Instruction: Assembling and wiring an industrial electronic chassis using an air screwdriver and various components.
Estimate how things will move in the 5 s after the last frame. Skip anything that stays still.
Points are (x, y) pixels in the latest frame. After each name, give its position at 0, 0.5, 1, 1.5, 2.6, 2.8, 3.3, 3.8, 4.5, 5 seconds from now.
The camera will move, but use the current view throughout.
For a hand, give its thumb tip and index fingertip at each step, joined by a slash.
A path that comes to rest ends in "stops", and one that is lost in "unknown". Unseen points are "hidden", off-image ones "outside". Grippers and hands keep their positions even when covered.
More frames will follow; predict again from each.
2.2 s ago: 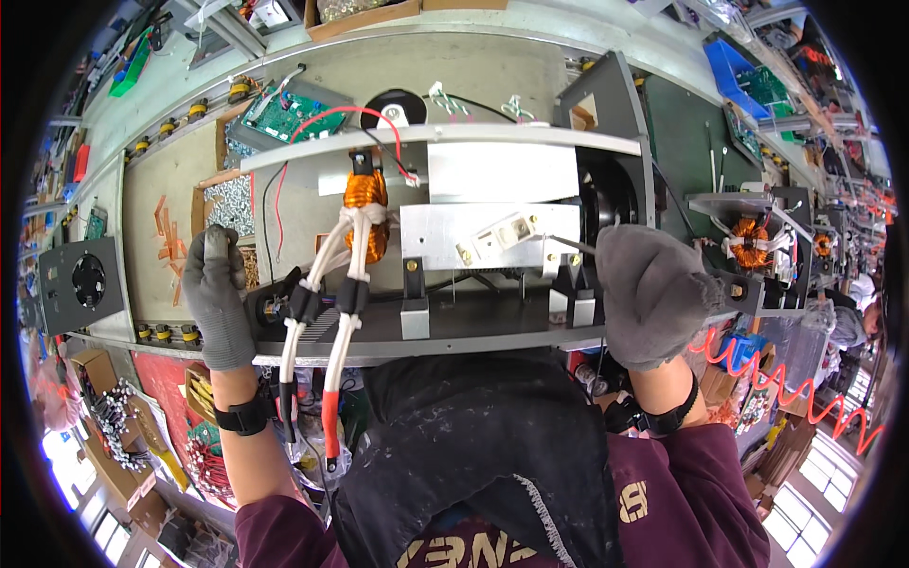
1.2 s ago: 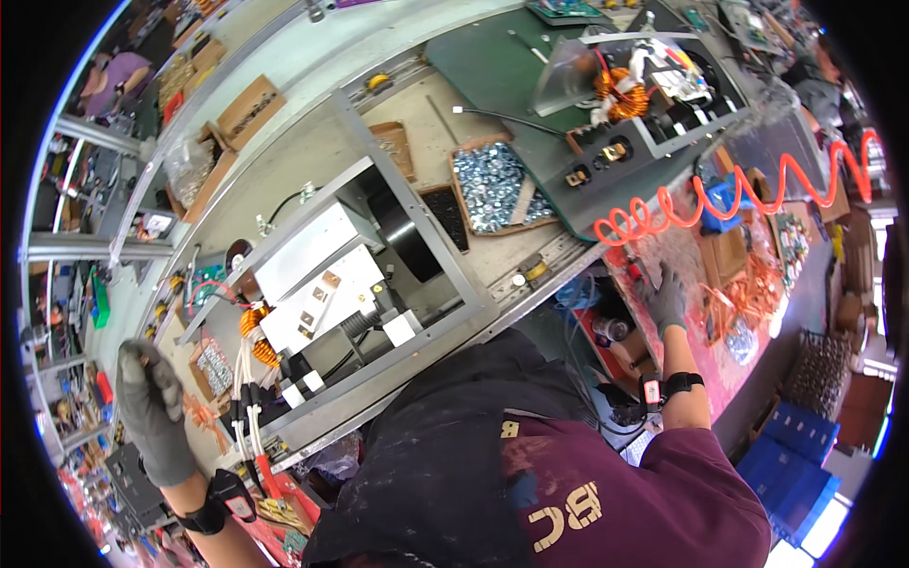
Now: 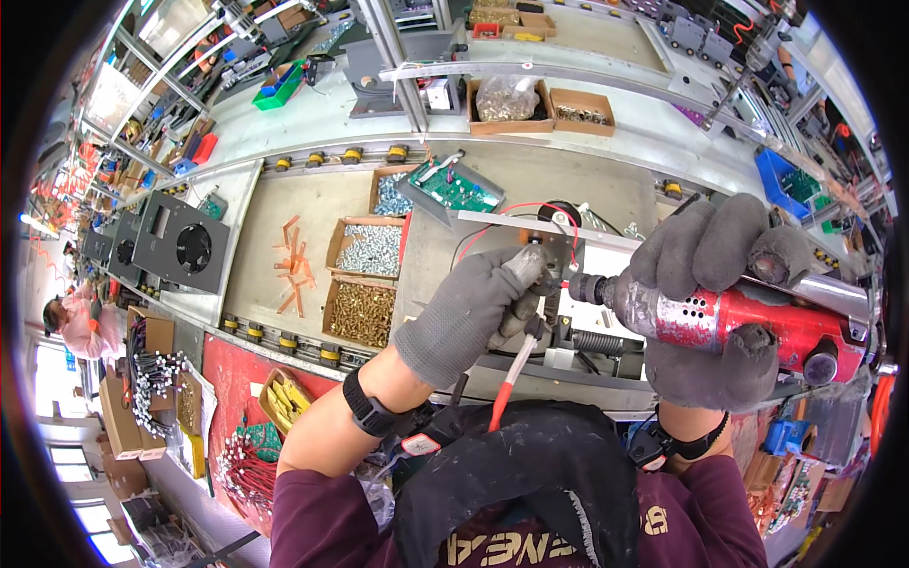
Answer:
red air screwdriver: (717, 321) (672, 321) (717, 303) (755, 318) (661, 298) (629, 297) (620, 303) (634, 299) (671, 250) (619, 207)
thin red wire: (470, 244) (470, 244) (470, 244) (478, 237) (481, 261) (486, 264) (499, 268) (496, 261) stops
small brass screw: hidden hidden (563, 250) (641, 261) hidden hidden hidden hidden hidden hidden
left hand: (538, 244)/(541, 291) (543, 235)/(533, 292) (463, 233)/(468, 263) (460, 282)/(462, 276) (503, 350)/(505, 353) (521, 344)/(521, 349) (517, 348)/(522, 345) (523, 342)/(518, 344) (518, 341)/(523, 345) (504, 349)/(519, 338)
right hand: (763, 333)/(756, 236) (680, 396)/(722, 261) (807, 358)/(782, 262) (828, 353)/(812, 280) (664, 294)/(666, 264) (636, 286)/(642, 266) (605, 307)/(628, 277) (624, 303)/(646, 271) (666, 225)/(658, 209) (595, 204)/(592, 187)

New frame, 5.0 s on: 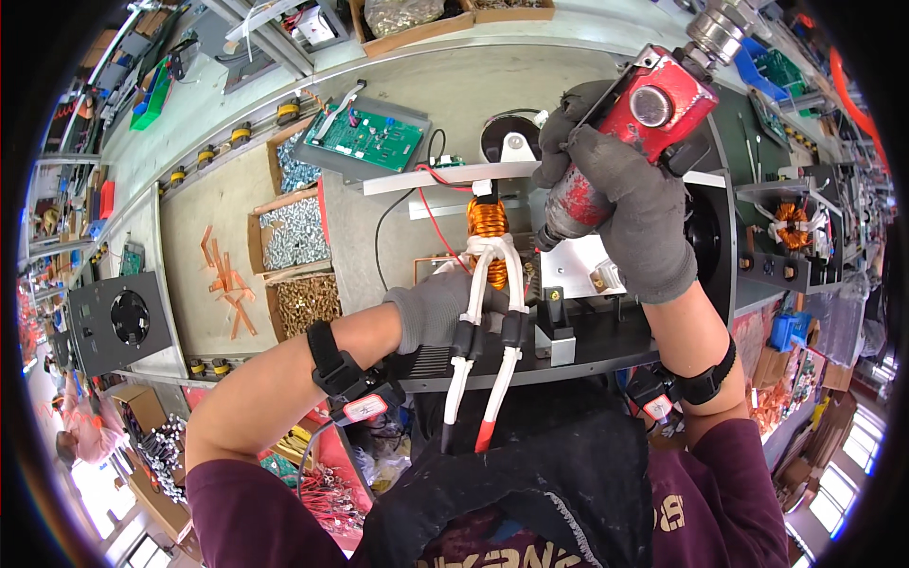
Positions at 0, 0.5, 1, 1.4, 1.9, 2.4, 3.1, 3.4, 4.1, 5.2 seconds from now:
red air screwdriver: (625, 142) (602, 142) (622, 150) (641, 172) (653, 184) (654, 195) (688, 231) (686, 233) (674, 309) (717, 420)
left hand: (480, 334)/(495, 314) (484, 325)/(505, 310) (493, 320)/(503, 320) (494, 317)/(503, 317) (490, 322)/(506, 313) (490, 321)/(502, 313) (491, 321)/(501, 322) (490, 319)/(499, 320) (483, 294)/(475, 291) (417, 204)/(465, 229)
right hand: (585, 142)/(572, 109) (557, 151)/(546, 114) (563, 163)/(558, 117) (573, 180)/(576, 139) (594, 189)/(586, 143) (595, 203)/(590, 155) (655, 225)/(645, 171) (645, 230)/(641, 174) (613, 295)/(644, 245) (809, 465)/(836, 269)

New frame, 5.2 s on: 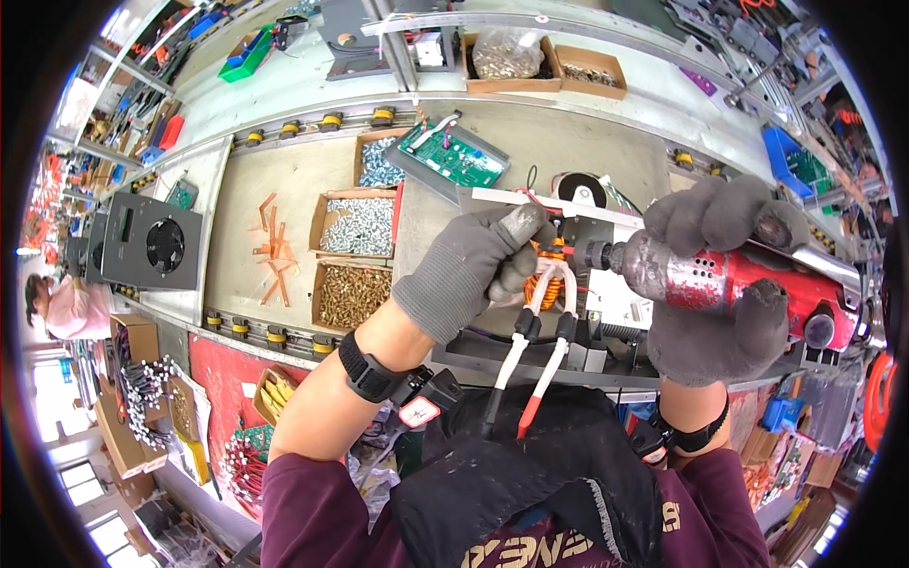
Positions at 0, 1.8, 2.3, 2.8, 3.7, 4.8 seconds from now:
red air screwdriver: (724, 284) hidden hidden (794, 335) (819, 337) (759, 309)
small green circuit board with red lead: hidden (249, 437) (250, 399) (269, 268) (694, 251) hidden
small brass screw: (551, 244) hidden hidden (659, 287) (764, 295) hidden
left hand: (531, 207)/(552, 237) (263, 427)/(262, 426) (221, 415)/(216, 413) (257, 275)/(248, 232) (707, 265)/(701, 256) (643, 341)/(648, 334)

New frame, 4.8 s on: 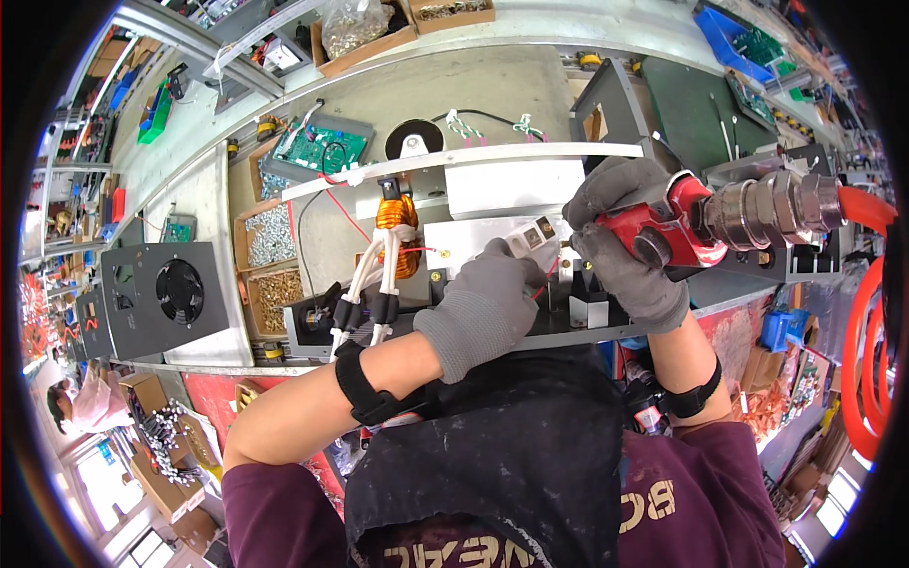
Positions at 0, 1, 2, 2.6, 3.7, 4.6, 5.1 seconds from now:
red air screwdriver: (660, 227) (649, 220) (686, 238) (770, 216) (805, 232) (821, 296) (836, 336)
brass bolt: hidden hidden hidden hidden hidden (633, 212) (655, 221)
left hand: (517, 292)/(533, 279) (504, 269)/(509, 253) (281, 296)/(283, 296) (370, 306)/(362, 281) (311, 304)/(315, 304) (622, 191)/(638, 197) (663, 181)/(647, 245)
right hand: (579, 229)/(583, 206) (575, 226)/(578, 203) (645, 218)/(655, 175) (755, 194)/(760, 171) (807, 218)/(809, 188) (839, 344)/(838, 266) (839, 398)/(860, 315)

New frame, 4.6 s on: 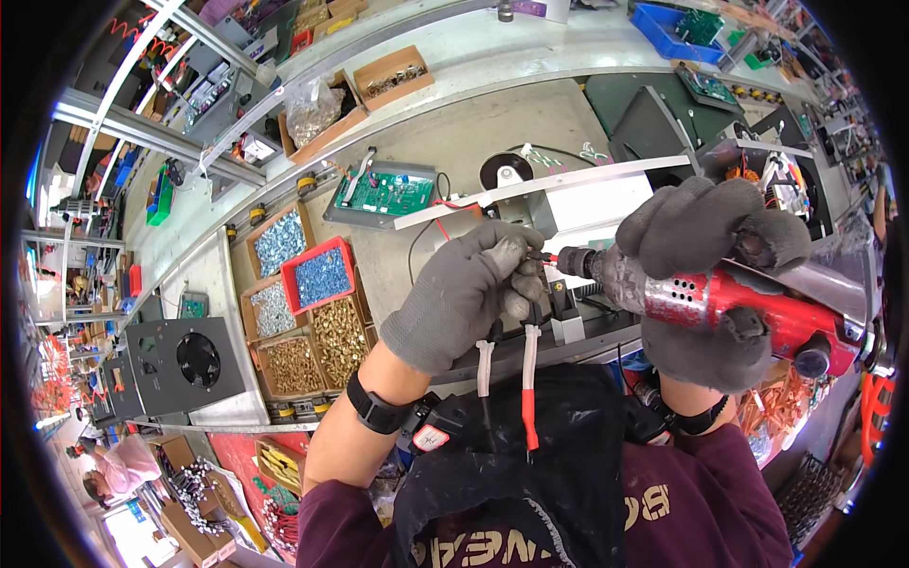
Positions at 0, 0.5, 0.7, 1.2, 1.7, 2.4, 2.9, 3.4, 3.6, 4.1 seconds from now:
red air screwdriver: (710, 302) (731, 346) (766, 307) (792, 284) (758, 269) (678, 311) (654, 347) (655, 351) (658, 350) (657, 314)
thick white cable with red sleeve: (530, 361) (530, 361) (525, 356) (426, 191) (550, 242) (532, 274) (522, 271) (522, 271) (526, 275) (539, 273)
brass bolt: (531, 254) (548, 254) (617, 237) (666, 221) (656, 225) (565, 241) (551, 246) (551, 251) (554, 253) (559, 248)
left hand: (512, 238)/(538, 238) (539, 220)/(558, 281) (519, 348)/(540, 326) (389, 151)/(418, 145) (566, 228)/(590, 207) (518, 252)/(538, 239) (517, 255)/(531, 240) (519, 257)/(536, 239) (523, 260)/(537, 244) (527, 257)/(534, 237)
right hand: (754, 357)/(739, 255) (754, 431)/(778, 313) (829, 371)/(800, 285) (844, 305)/(816, 264) (795, 262)/(786, 217) (688, 279)/(699, 242) (653, 330)/(686, 268) (643, 339)/(674, 292) (654, 331)/(687, 287) (625, 301)/(653, 262)

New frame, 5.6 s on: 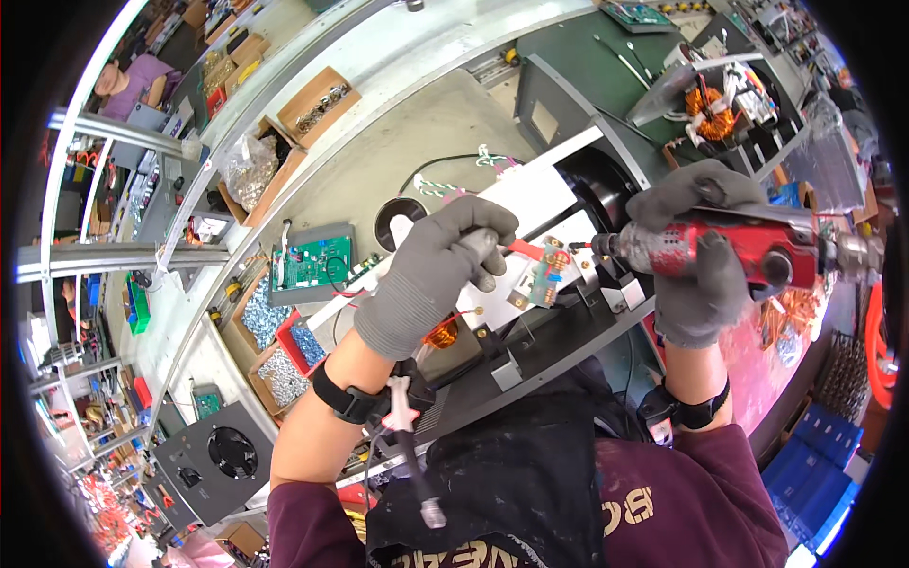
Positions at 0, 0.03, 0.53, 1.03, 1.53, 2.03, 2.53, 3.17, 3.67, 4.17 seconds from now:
red air screwdriver: (710, 250) (709, 251) (711, 221) (759, 253) (746, 263) (732, 273) (732, 273) (732, 273) (732, 273) (743, 266)
small green circuit board with red lead: (548, 274) (548, 274) (548, 274) (548, 274) (548, 274) (522, 281) (527, 271) (527, 283) stops
thick white cable with red sleeve: (497, 240) (504, 242) (484, 226) (471, 223) (461, 225) (449, 226) (445, 229) (456, 240) stops
brass bolt: (557, 258) (557, 258) hidden hidden hidden (532, 259) (530, 260) (531, 260) hidden hidden
left hand: (496, 227)/(509, 225) (502, 233)/(514, 228) (519, 265)/(528, 243) (513, 259)/(507, 241) (511, 254)/(505, 239) (510, 249)/(503, 240) (511, 250)/(498, 240) (504, 288)/(487, 285) (491, 290)/(480, 286) (469, 278)/(472, 265)
right hand: (714, 247)/(716, 175) (709, 244)/(711, 178) (702, 193)/(680, 173) (738, 257)/(748, 247) (703, 247)/(708, 230) (554, 262)/(550, 251) (550, 274)/(552, 265) (552, 285)/(549, 271) (737, 265)/(753, 255) (745, 267)/(735, 260)

